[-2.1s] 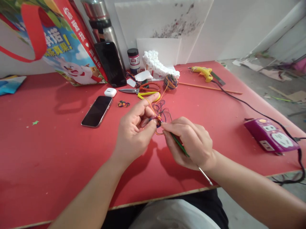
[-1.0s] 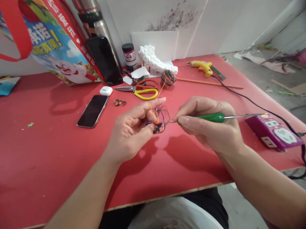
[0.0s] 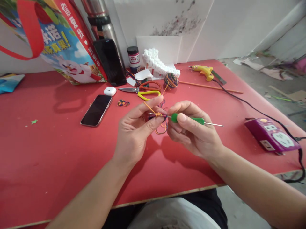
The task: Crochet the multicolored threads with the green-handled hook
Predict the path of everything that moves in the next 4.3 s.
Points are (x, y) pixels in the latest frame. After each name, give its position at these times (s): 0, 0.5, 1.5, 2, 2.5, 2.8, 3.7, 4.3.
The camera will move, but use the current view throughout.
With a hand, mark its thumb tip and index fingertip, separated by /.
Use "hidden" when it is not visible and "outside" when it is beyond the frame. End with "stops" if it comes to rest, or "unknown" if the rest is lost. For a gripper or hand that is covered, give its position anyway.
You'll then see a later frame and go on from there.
green-handled crochet hook: (188, 120) (182, 118) (183, 116) (183, 119) (181, 118) (180, 120) (182, 124) (187, 120)
multicolored thread crochet piece: (161, 118) (159, 120) (160, 115) (159, 118) (160, 117) (159, 120) (157, 119) (154, 117)
left hand: (169, 117)/(162, 99) (161, 116)/(160, 100) (162, 112)/(157, 94) (167, 114)/(155, 94) (165, 114)/(154, 93) (166, 118)/(153, 95) (163, 115)/(152, 95) (160, 113)/(151, 92)
right hand: (176, 115)/(173, 114) (175, 116)/(169, 114) (177, 111)/(172, 113) (176, 115)/(171, 116) (177, 112)/(171, 113) (174, 114)/(167, 116) (175, 124)/(168, 117) (179, 118)/(172, 114)

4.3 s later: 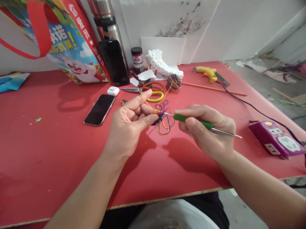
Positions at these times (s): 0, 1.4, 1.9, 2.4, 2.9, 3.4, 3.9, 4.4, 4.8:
green-handled crochet hook: (193, 122) (186, 116) (185, 118) (186, 121) (188, 120) (178, 131) (177, 131) (179, 127) (181, 131)
multicolored thread crochet piece: (159, 117) (166, 118) (164, 118) (163, 119) (165, 118) (164, 123) stops
left hand: (165, 113)/(156, 93) (173, 115)/(163, 95) (170, 116)/(159, 93) (169, 115)/(158, 92) (165, 116)/(158, 91) (170, 118)/(164, 94) (170, 120)/(162, 98) (169, 119)/(160, 97) (165, 119)/(162, 99)
right hand: (184, 119)/(177, 114) (186, 107)/(178, 113) (182, 111)/(174, 113) (185, 118)/(168, 110) (186, 115)/(171, 111) (163, 130)/(158, 114) (164, 129)/(161, 111) (167, 123)/(157, 114) (169, 124)/(159, 113)

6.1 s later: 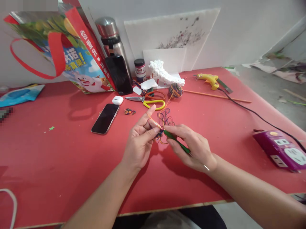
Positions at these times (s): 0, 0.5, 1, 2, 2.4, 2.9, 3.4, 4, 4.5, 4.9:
green-handled crochet hook: (177, 141) (178, 143) (179, 133) (185, 138) (191, 145) (191, 143) (189, 140) (182, 127) (185, 125) (192, 127)
multicolored thread crochet piece: (160, 132) (162, 133) (161, 131) (165, 140) (169, 139) (169, 137) (170, 132) (163, 128) (163, 133) (164, 136)
left hand: (163, 127)/(157, 108) (168, 127)/(161, 113) (167, 128)/(162, 112) (171, 138)/(174, 119) (171, 135)/(174, 119) (173, 134)/(176, 133) (174, 132)/(168, 122) (167, 127)/(161, 112) (167, 133)/(165, 116) (168, 137)/(170, 118)
right hand: (168, 140)/(161, 132) (168, 138)/(163, 129) (174, 131)/(167, 127) (172, 137)/(166, 132) (175, 141)/(165, 136) (175, 139)/(166, 132) (174, 136)/(170, 128) (181, 124)/(174, 121) (183, 117)/(177, 124) (186, 122)/(181, 127)

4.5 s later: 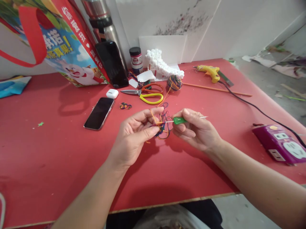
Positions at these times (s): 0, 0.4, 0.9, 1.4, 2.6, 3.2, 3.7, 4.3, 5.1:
green-handled crochet hook: (184, 120) (192, 121) (190, 122) (191, 125) (199, 126) (190, 135) (175, 147) (187, 143) (195, 125)
multicolored thread crochet piece: (160, 128) (162, 132) (163, 132) (163, 134) (164, 135) (159, 127) (157, 124) (155, 124) (164, 135)
left hand: (165, 128)/(163, 110) (166, 133)/(167, 112) (169, 130)/(168, 112) (170, 134)/(172, 114) (168, 139)/(173, 117) (164, 124)/(161, 110) (160, 122)/(157, 107) (154, 122)/(162, 110) (168, 131)/(169, 120)
right hand: (182, 111)/(175, 118) (186, 116)/(180, 121) (185, 116)/(179, 122) (184, 118)/(177, 126) (186, 119)/(183, 127) (174, 136)/(167, 131) (161, 139)/(157, 132) (172, 135)/(164, 133) (186, 120)/(183, 127)

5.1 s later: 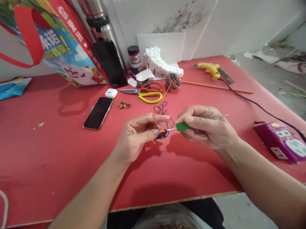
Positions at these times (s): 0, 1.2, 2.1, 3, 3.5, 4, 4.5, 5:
green-handled crochet hook: (193, 123) (181, 122) (182, 123) (183, 125) (181, 125) (180, 129) (182, 135) (189, 128)
multicolored thread crochet piece: (162, 134) (159, 124) (159, 123) (160, 123) (159, 121) (159, 126) (160, 128) (156, 124)
left hand: (166, 130)/(167, 119) (162, 121)/(154, 107) (163, 121)/(155, 108) (163, 119)/(154, 111) (160, 117)/(153, 107) (164, 120)/(152, 102) (164, 121)/(155, 104) (161, 120)/(151, 101)
right hand: (184, 118)/(181, 126) (173, 120)/(168, 117) (177, 121)/(171, 117) (176, 123)/(170, 118) (175, 121)/(169, 118) (171, 125)/(166, 123) (172, 137)/(163, 127) (180, 126)/(172, 121)

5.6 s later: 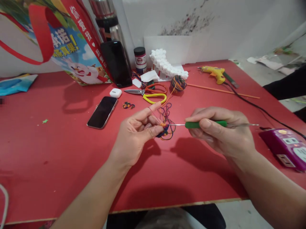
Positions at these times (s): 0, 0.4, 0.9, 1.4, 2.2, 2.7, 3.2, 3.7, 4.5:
green-handled crochet hook: (206, 124) (208, 125) (208, 124) (187, 124) (187, 124) (185, 124) (187, 128) (189, 129) (190, 131)
multicolored thread crochet piece: (164, 130) (165, 131) (167, 133) (168, 126) (166, 125) (165, 126) (165, 125) (166, 126) (167, 128)
left hand: (170, 124)/(164, 104) (171, 126)/(165, 106) (175, 128)/(168, 108) (172, 124)/(161, 103) (170, 122)/(157, 103) (170, 120)/(158, 103) (169, 121)/(156, 100) (170, 122)/(156, 99) (172, 124)/(159, 101)
right hand: (197, 122)/(189, 122) (196, 122)/(190, 124) (201, 119)/(194, 123) (186, 116)/(180, 120) (184, 116)/(177, 118) (181, 119)/(172, 117) (180, 126)/(169, 122) (185, 125)/(172, 122) (183, 124)/(170, 124)

